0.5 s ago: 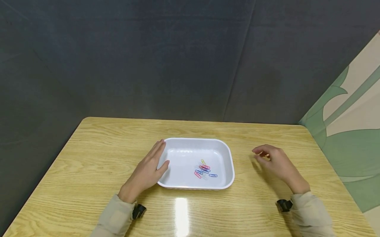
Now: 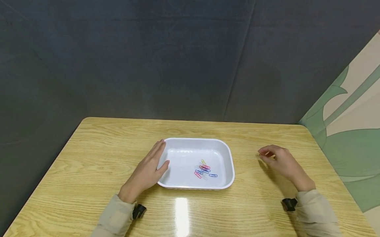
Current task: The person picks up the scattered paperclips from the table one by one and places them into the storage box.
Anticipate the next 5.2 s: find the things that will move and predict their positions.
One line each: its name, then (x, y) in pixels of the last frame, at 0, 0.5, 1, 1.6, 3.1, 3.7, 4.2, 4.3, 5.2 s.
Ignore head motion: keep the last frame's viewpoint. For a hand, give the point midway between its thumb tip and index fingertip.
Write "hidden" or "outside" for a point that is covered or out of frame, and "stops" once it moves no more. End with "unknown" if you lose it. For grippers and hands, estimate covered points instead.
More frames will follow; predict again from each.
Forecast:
red paperclip: (263, 155) (263, 155) (263, 156) (262, 160) (261, 159) (255, 155) (244, 153) (243, 153) (222, 152)
right hand: (264, 155) (268, 156) (267, 159) (266, 162) (267, 162) (259, 157) (248, 155) (247, 155) (226, 154)

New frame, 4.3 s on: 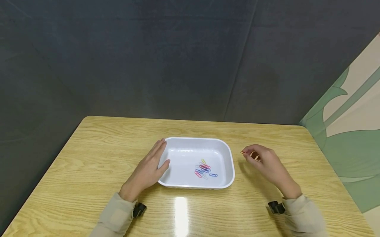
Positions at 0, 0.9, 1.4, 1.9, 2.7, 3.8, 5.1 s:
red paperclip: (243, 153) (222, 151) (213, 153) (209, 154) (206, 158) (204, 161) (204, 161)
right hand: (247, 155) (227, 154) (217, 155) (213, 156) (209, 160) (210, 160) (230, 150)

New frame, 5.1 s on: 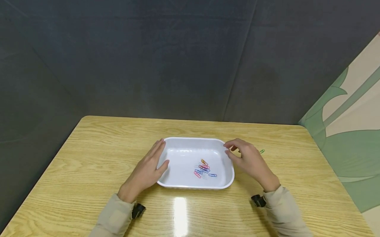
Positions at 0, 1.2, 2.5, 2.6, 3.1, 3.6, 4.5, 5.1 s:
right hand: (230, 150) (255, 151) (265, 151) (265, 151) (264, 154) (266, 157) (265, 159) (263, 160)

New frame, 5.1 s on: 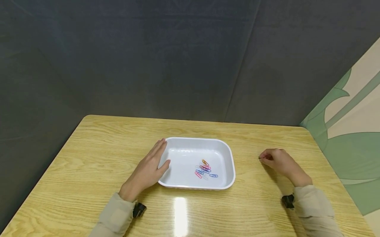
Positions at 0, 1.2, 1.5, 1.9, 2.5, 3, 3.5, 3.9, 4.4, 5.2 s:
green paperclip: (260, 159) (244, 155) (239, 154) (231, 153) (218, 154) (213, 156) (209, 157) (207, 159) (205, 162) (204, 163)
right hand: (264, 161) (248, 157) (243, 157) (236, 155) (223, 157) (217, 159) (214, 160) (211, 161) (210, 163) (213, 157)

